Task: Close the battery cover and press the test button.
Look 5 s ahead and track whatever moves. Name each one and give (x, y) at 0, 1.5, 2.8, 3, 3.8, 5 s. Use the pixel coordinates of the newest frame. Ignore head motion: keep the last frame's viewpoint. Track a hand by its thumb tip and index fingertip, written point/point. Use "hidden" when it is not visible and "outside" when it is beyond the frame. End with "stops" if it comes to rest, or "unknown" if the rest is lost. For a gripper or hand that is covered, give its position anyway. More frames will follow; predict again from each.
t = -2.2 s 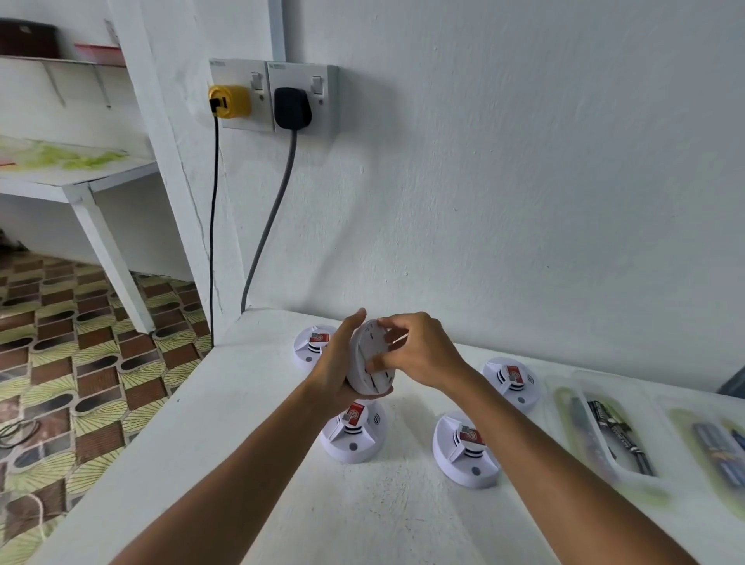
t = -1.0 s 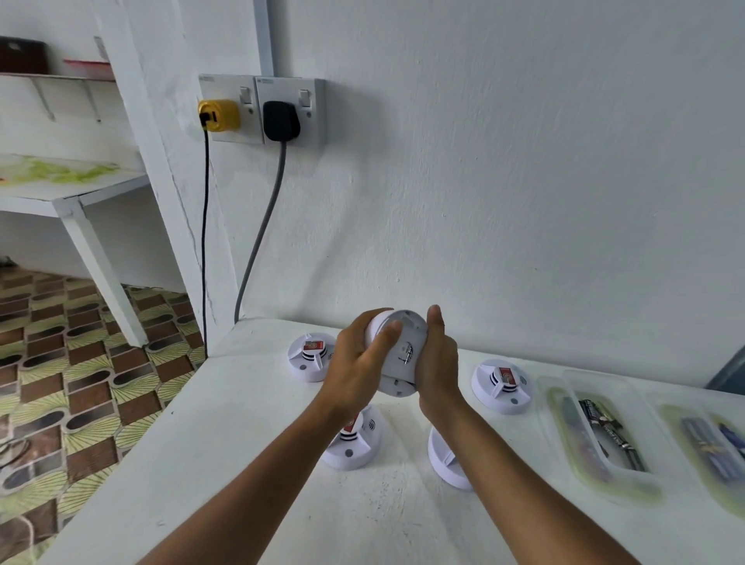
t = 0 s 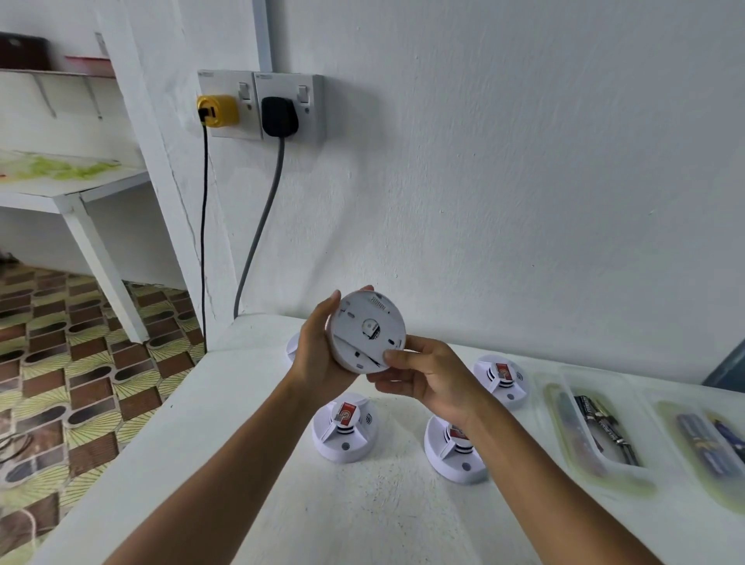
white round smoke detector: (365, 332) (370, 358) (399, 444) (392, 485) (395, 496) (394, 497)
white plastic battery cover: (370, 328) (378, 355) hidden hidden hidden hidden
left hand: (342, 291)/(371, 295) (350, 323)/(381, 333) (343, 425)/(351, 396) (359, 488)/(356, 454) (359, 503)/(363, 471) (355, 504)/(363, 474)
right hand: (381, 357)/(372, 351) (367, 359)/(383, 344) (419, 467)/(399, 404) (405, 531)/(398, 446) (399, 543)/(398, 459) (445, 460)/(391, 453)

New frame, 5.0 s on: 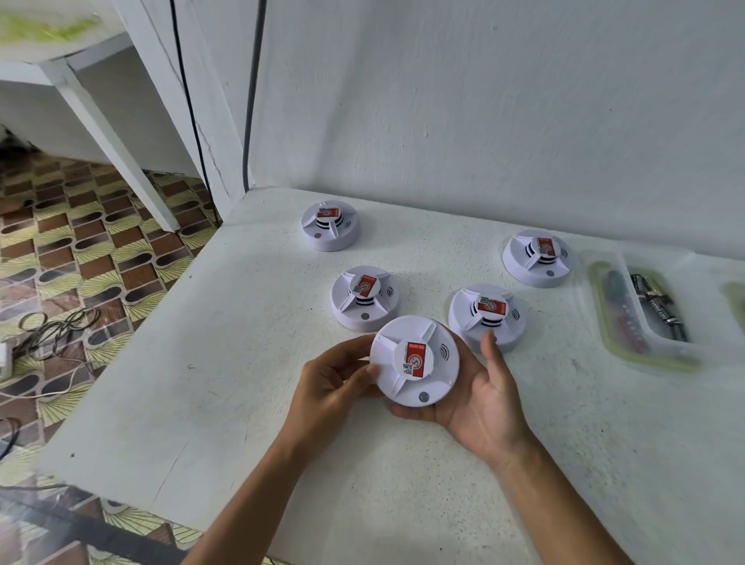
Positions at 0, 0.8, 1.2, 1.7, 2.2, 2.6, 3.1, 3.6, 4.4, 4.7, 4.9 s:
white round smoke detector: (414, 361) (415, 360) (414, 360) (414, 360) (413, 362) (413, 361) (413, 362) (412, 361) (404, 356) (415, 283) (415, 230)
left hand: (374, 366)/(383, 340) (373, 365)/(381, 340) (376, 366)/(383, 342) (374, 366)/(382, 343) (375, 368)/(381, 343) (374, 368)/(382, 343) (374, 368)/(382, 343) (374, 368)/(381, 343) (381, 366)/(382, 337) (387, 280)/(397, 254) (391, 218)/(398, 203)
right hand: (473, 328)/(413, 322) (457, 329)/(409, 327) (460, 332)/(407, 326) (458, 336)/(407, 327) (452, 341)/(404, 331) (449, 343)/(403, 334) (443, 347)/(402, 336) (440, 348)/(404, 334) (426, 371)/(432, 311) (409, 318)/(440, 227) (395, 253)/(419, 190)

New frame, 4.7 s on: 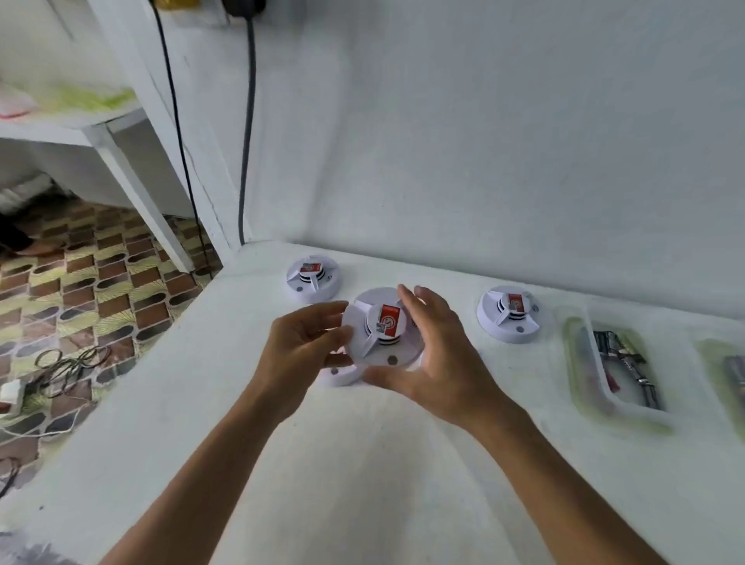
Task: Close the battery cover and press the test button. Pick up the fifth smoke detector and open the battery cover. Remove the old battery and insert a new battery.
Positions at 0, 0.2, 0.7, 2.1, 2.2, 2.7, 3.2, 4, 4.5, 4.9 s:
white round smoke detector: (383, 330) (385, 275) (396, 286) stops
white round smoke detector: (509, 312) (509, 312) (509, 312) (514, 282) (501, 277) (488, 277) (452, 272) (536, 267) outside outside
white plastic battery cover: hidden hidden hidden (544, 278) (531, 275) (514, 275) (503, 264) (498, 314) stops
blue and yellow battery: hidden hidden hidden hidden hidden hidden (460, 289) (563, 286) outside outside
blue and yellow battery: hidden hidden hidden hidden hidden hidden (462, 278) (562, 276) outside outside
left hand: (347, 329)/(358, 305) (358, 270)/(365, 255) (327, 290)/(325, 257) (513, 248)/(550, 265) (500, 245)/(545, 260) (497, 244)/(524, 251) (452, 238)/(475, 254) (539, 241)/(576, 250) outside outside
right hand: (357, 369)/(396, 281) (357, 303)/(384, 245) (377, 306)/(398, 267) (523, 299)/(544, 262) (507, 295)/(536, 256) (491, 298)/(519, 272) (479, 276)/(506, 251) (567, 290)/(565, 285) outside outside

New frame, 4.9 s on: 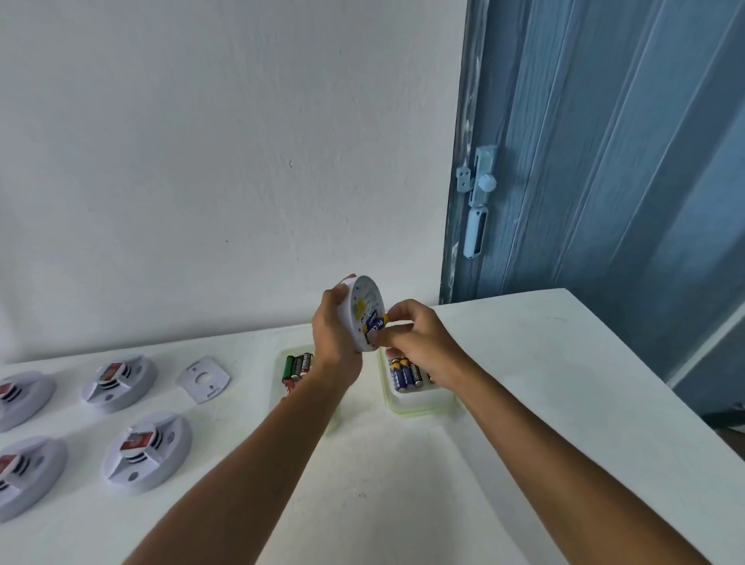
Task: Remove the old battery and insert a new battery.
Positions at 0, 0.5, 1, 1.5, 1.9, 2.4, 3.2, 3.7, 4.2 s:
white round smoke detector: (362, 312) (352, 315) (347, 322) (350, 323) (342, 322) (336, 332) (266, 333) (228, 351) (224, 349)
blue and yellow battery: (376, 325) (408, 343) hidden hidden hidden hidden hidden hidden hidden
blue and yellow battery: (370, 320) (362, 323) (355, 328) (358, 328) (354, 328) (427, 356) hidden hidden hidden
red AA battery: hidden hidden hidden hidden hidden hidden (296, 393) (296, 393) (288, 360)
left hand: (351, 291)/(370, 285) (346, 290)/(354, 285) (331, 294)/(352, 298) (334, 296)/(356, 305) (326, 297)/(343, 309) (318, 304)/(337, 313) (245, 308)/(270, 309) (199, 325)/(228, 323) (196, 324)/(228, 322)
right hand: (368, 336)/(384, 323) (399, 326)/(401, 320) (383, 330)/(384, 322) (357, 334)/(351, 322) (358, 340)/(347, 322) (423, 337)/(422, 337) (333, 349)/(322, 350) (297, 371)/(298, 370) (282, 350)/(270, 349)

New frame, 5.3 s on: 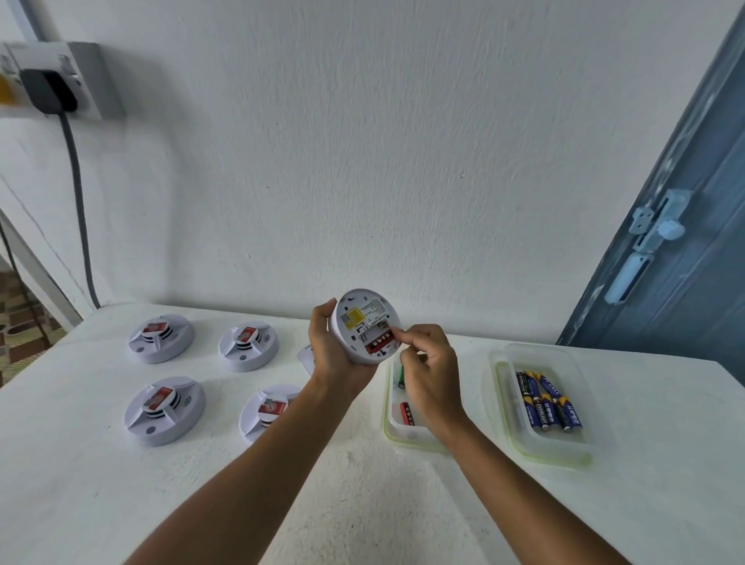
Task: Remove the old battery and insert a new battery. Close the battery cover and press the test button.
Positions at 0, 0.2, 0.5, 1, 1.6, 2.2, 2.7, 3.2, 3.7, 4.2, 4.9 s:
white round smoke detector: (364, 326) (364, 323) (361, 328) (358, 333) (365, 336) (369, 326) (367, 319) (315, 319) (240, 332) (261, 330) (271, 324)
white plastic battery cover: (306, 358) (306, 358) (306, 358) (306, 358) (306, 358) (306, 358) (306, 358) (306, 358) (310, 356) (276, 327) (280, 321)
red AA battery: (380, 343) (378, 341) (374, 345) (370, 350) (375, 346) (381, 342) (379, 337) (329, 336) (256, 344) hidden hidden
red AA battery: (406, 414) (406, 414) (406, 414) (398, 337) (376, 347) (378, 332) (372, 329) (323, 327) (248, 337) hidden hidden
left hand: (343, 302)/(373, 298) (343, 300)/(373, 296) (342, 303)/(366, 304) (340, 306)/(359, 308) (352, 310)/(376, 320) (350, 302)/(377, 304) (343, 294)/(381, 294) (292, 291)/(325, 290) (221, 311)/(248, 307) (248, 304)/(274, 302) (260, 308)/(278, 303)
right hand: (407, 347)/(394, 329) (404, 345)/(391, 325) (406, 398)/(409, 388) (411, 328)/(409, 325) (379, 332)/(377, 347) (364, 339)/(397, 327) (374, 321)/(389, 295) (363, 314)/(361, 304) (317, 371)/(316, 366) (267, 336)/(264, 303) (271, 317)/(279, 298)

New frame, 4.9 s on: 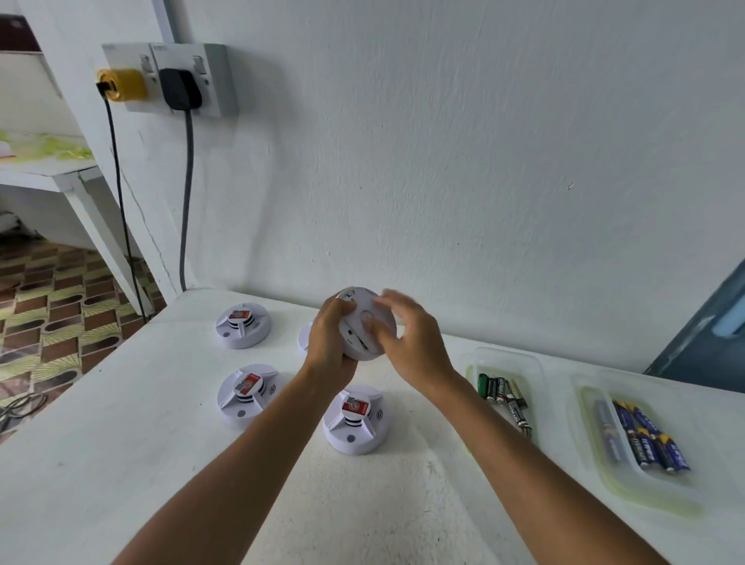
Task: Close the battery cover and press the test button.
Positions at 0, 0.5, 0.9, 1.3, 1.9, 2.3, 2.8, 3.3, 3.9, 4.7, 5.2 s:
white round smoke detector: (363, 324) (375, 319) (373, 313) (376, 330) (377, 328) (378, 334) (379, 329) (392, 337) (417, 461) (416, 493) (416, 494)
white plastic battery cover: (368, 322) (379, 318) (386, 314) (390, 334) (396, 334) (401, 340) (403, 338) hidden hidden hidden hidden
left hand: (355, 308)/(367, 303) (355, 288)/(369, 290) (345, 279)/(373, 280) (352, 298)/(385, 304) (364, 294)/(385, 291) (363, 293)/(389, 295) (363, 296)/(387, 288) (391, 288)/(410, 286) (370, 438)/(372, 408) (378, 506)/(377, 466) (378, 506)/(380, 468)
right hand: (367, 317)/(372, 299) (397, 322)/(391, 331) (389, 338)/(388, 328) (374, 332)/(390, 296) (376, 325)/(381, 290) (375, 336)/(384, 298) (380, 325)/(377, 305) (414, 309)/(392, 321) (436, 487)/(415, 417) (430, 539)/(420, 449) (430, 541)/(420, 448)

